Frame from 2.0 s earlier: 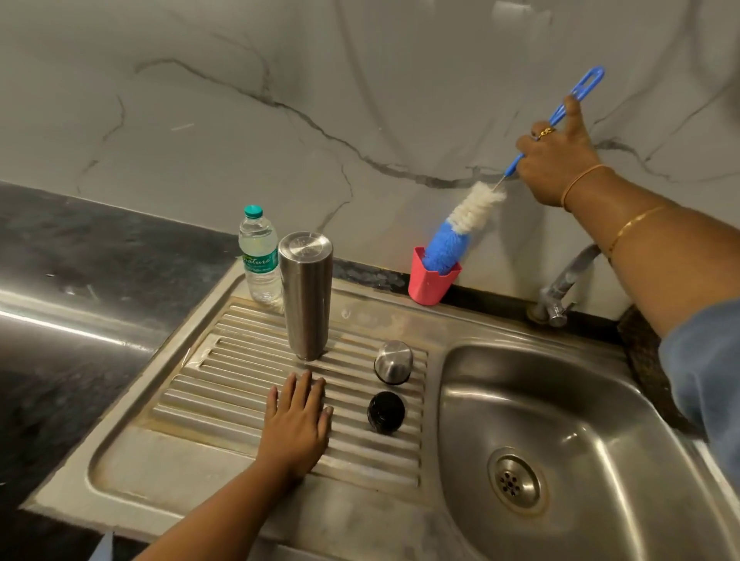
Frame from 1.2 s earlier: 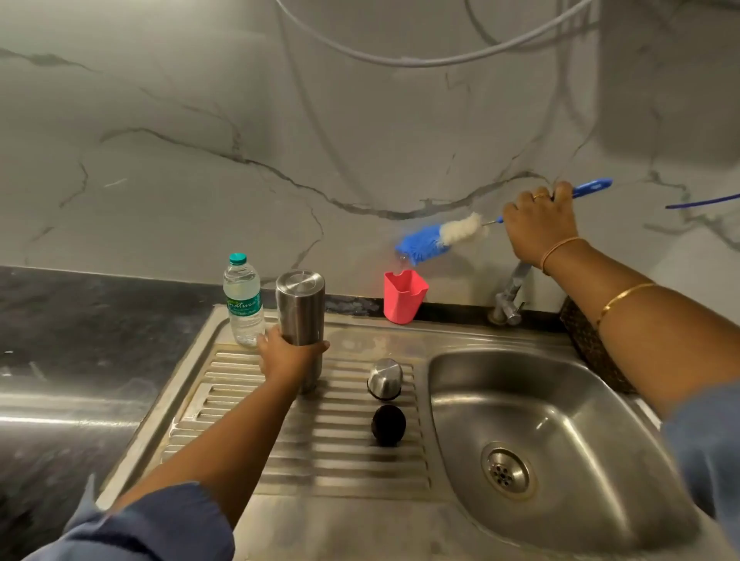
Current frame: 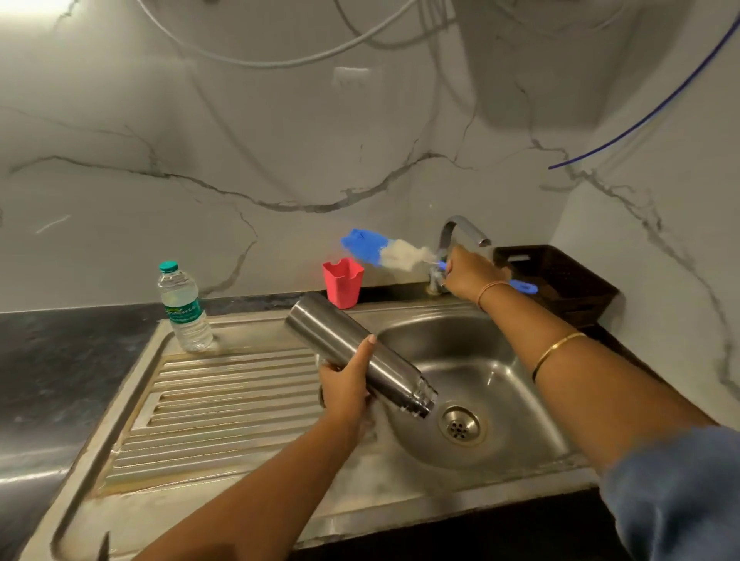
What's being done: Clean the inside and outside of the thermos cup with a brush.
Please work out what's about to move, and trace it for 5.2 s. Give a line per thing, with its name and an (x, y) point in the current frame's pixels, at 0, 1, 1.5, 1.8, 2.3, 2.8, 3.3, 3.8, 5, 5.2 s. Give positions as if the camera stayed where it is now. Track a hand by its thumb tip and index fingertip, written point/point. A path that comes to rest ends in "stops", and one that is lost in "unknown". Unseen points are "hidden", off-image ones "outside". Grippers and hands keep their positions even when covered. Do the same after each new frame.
stainless steel thermos: (361, 353) (357, 203) (349, 204) (367, 209) (367, 219) (422, 246) (418, 229) (415, 224) (421, 202) (423, 194)
blue and white bottle brush: (425, 260) (522, 279) (517, 272) (508, 282) (503, 277) (485, 286) (477, 284) (472, 277) (462, 266) (465, 267)
left hand: (376, 342)/(350, 351) (385, 183)/(378, 197) (384, 189)/(352, 209) (397, 214)/(364, 218) (400, 208)/(373, 226) (446, 243)/(430, 251) (447, 232)/(416, 238) (460, 239)/(425, 247) (451, 221)/(433, 228) (455, 219)/(428, 219)
right hand: (448, 273)/(453, 261) (549, 302)/(574, 331) (552, 285)/(571, 305) (537, 286)/(566, 309) (529, 296)/(537, 305) (488, 284)/(484, 302) (484, 294)/(479, 295) (488, 301)/(490, 287) (476, 277)/(464, 286) (468, 284)/(472, 285)

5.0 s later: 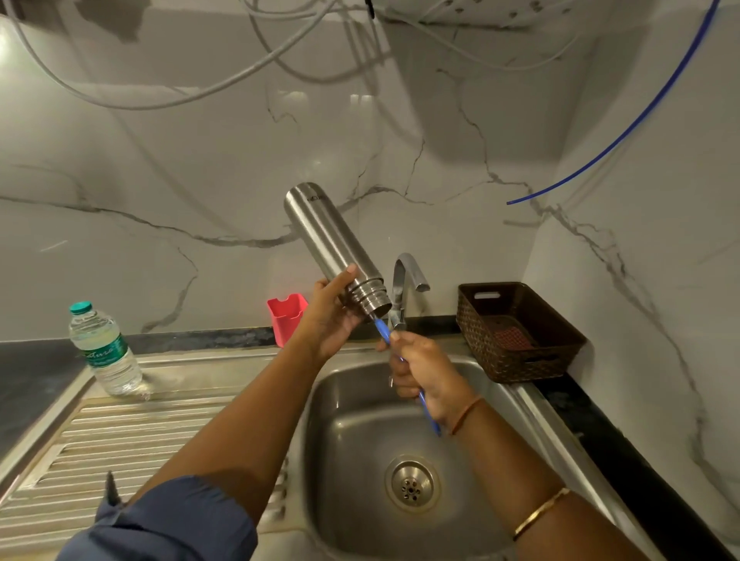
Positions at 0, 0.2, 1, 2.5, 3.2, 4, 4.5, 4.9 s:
stainless steel thermos: (336, 246) (340, 238) (317, 251) (289, 243) (280, 254) (282, 249) (281, 252) (285, 258)
blue and white bottle brush: (377, 320) (382, 320) (376, 325) (398, 343) (402, 342) (400, 343) (400, 347) (400, 350)
left hand: (361, 271)/(353, 274) (367, 268)/(346, 265) (345, 265)/(331, 274) (317, 255)/(306, 267) (315, 261)/(303, 273) (315, 252)/(298, 268) (318, 260)/(293, 274) (321, 266)/(297, 280)
right hand: (392, 333)/(377, 344) (383, 342)/(391, 341) (406, 354)/(386, 361) (436, 372)/(421, 385) (445, 366)/(442, 363) (435, 367)/(423, 378) (434, 376)/(430, 388) (444, 377)/(439, 374)

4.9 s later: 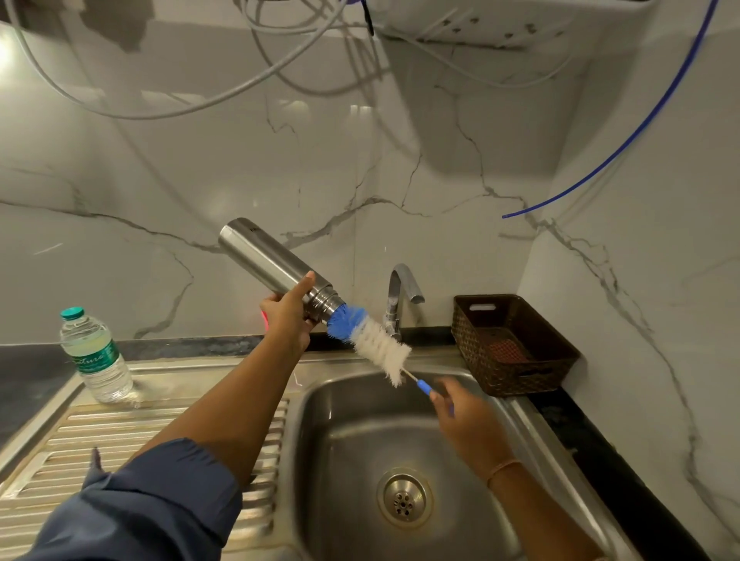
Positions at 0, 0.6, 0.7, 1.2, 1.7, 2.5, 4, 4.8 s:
stainless steel thermos: (280, 267) (274, 266) (276, 269) (278, 262) (283, 268) (282, 252) (275, 252) (258, 246)
blue and white bottle brush: (393, 362) (396, 366) (407, 356) (392, 365) (403, 362) (395, 368) (419, 369) (444, 398)
left hand: (315, 277)/(291, 289) (311, 275)/(290, 288) (314, 276)/(294, 290) (312, 273)/(295, 284) (312, 276)/(296, 287) (313, 257)/(294, 273) (313, 260)/(285, 274) (297, 261)/(274, 271)
right hand: (436, 390)/(432, 387) (427, 393)/(421, 396) (441, 387)/(441, 381) (419, 379)/(417, 385) (429, 376)/(422, 393) (415, 387)/(399, 399) (434, 393)/(431, 389) (457, 417)/(459, 435)

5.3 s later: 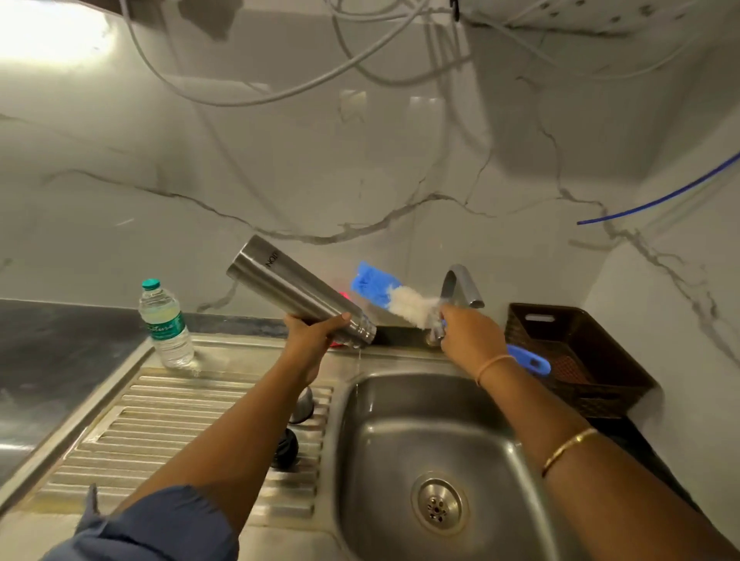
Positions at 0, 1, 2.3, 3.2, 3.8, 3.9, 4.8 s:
stainless steel thermos: (302, 291) (305, 318) (356, 281) (370, 286) (363, 286) (362, 295) (400, 287)
blue and white bottle brush: (428, 315) (373, 257) (465, 385) (475, 375) (456, 392) (468, 379) (463, 390)
left hand: (347, 321)/(316, 308) (345, 350)/(313, 327) (402, 294)/(377, 305) (408, 305)/(384, 304) (403, 281)/(374, 302) (401, 291)/(372, 306) (413, 296)/(410, 300)
right hand: (445, 328)/(442, 316) (392, 236)/(389, 238) (484, 414)/(474, 389) (489, 403)/(481, 385) (469, 421)/(462, 393) (481, 406)/(474, 389) (479, 414)/(474, 410)

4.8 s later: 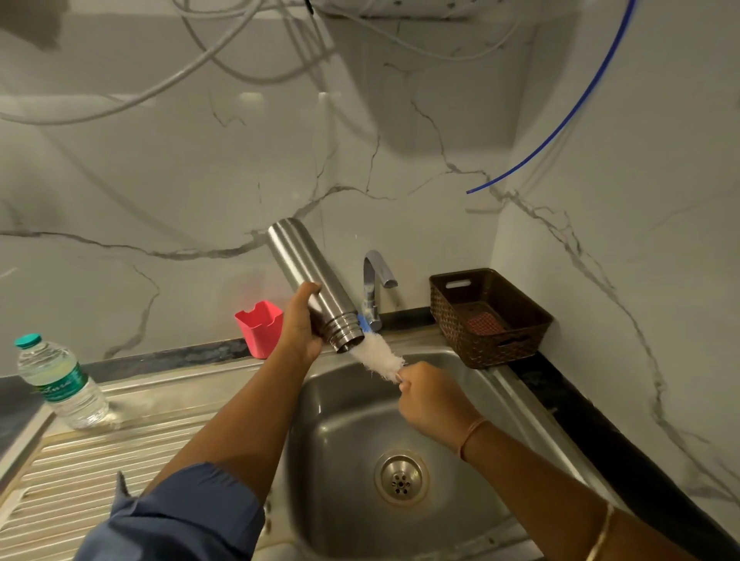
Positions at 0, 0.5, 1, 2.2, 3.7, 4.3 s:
stainless steel thermos: (314, 282) (319, 288) (322, 286) (246, 350) (330, 357) (301, 362)
blue and white bottle brush: (388, 365) (406, 348) (407, 344) (299, 274) (372, 343) (338, 382)
left hand: (328, 288)/(328, 293) (334, 282)/(328, 296) (334, 276)/(336, 290) (280, 353)/(251, 357) (335, 353)/(346, 368) (320, 390)/(316, 389)
right hand: (406, 384)/(402, 382) (417, 368)/(413, 362) (422, 368)/(413, 357) (323, 270)/(316, 270) (339, 375)/(364, 380) (354, 399)/(365, 420)

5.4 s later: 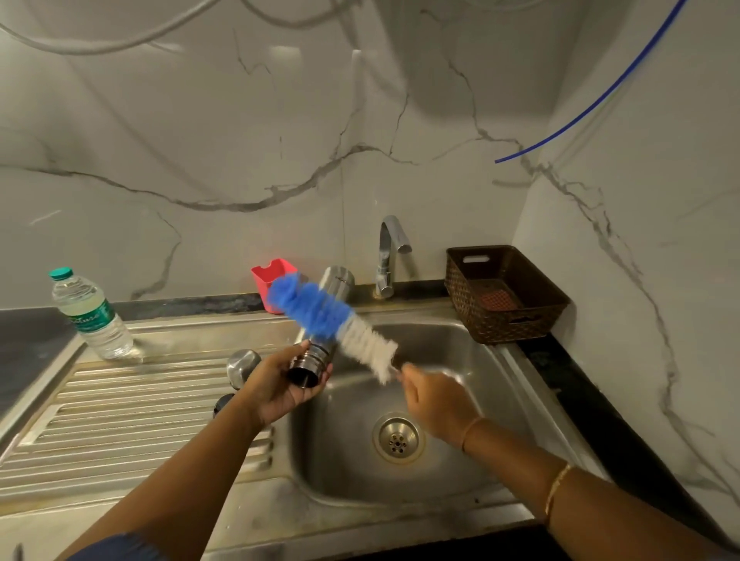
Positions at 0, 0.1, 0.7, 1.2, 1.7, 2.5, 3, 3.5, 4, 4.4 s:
stainless steel thermos: (323, 327) (311, 327) (331, 328) (347, 327) (347, 325) (316, 314) (301, 324) (310, 327) (314, 320) (329, 330)
blue and white bottle brush: (379, 357) (377, 366) (409, 333) (417, 329) (410, 316) (388, 292) (333, 314) (342, 345) (353, 334) (367, 331)
left hand: (314, 346)/(325, 347) (309, 344)/(319, 345) (325, 360)/(312, 344) (329, 372)/(314, 323) (322, 374)/(315, 324) (297, 326)/(271, 299) (285, 297)/(279, 307) (294, 293)/(286, 311) (309, 294)/(300, 294) (315, 299)/(314, 289)
right hand: (405, 375)/(405, 385) (401, 384)/(397, 392) (425, 350)/(430, 369) (430, 344)/(437, 363) (422, 329)/(425, 348) (364, 316)/(389, 332) (350, 345)/(343, 314) (364, 375)/(355, 338) (368, 363)/(364, 333) (381, 354)/(374, 334)

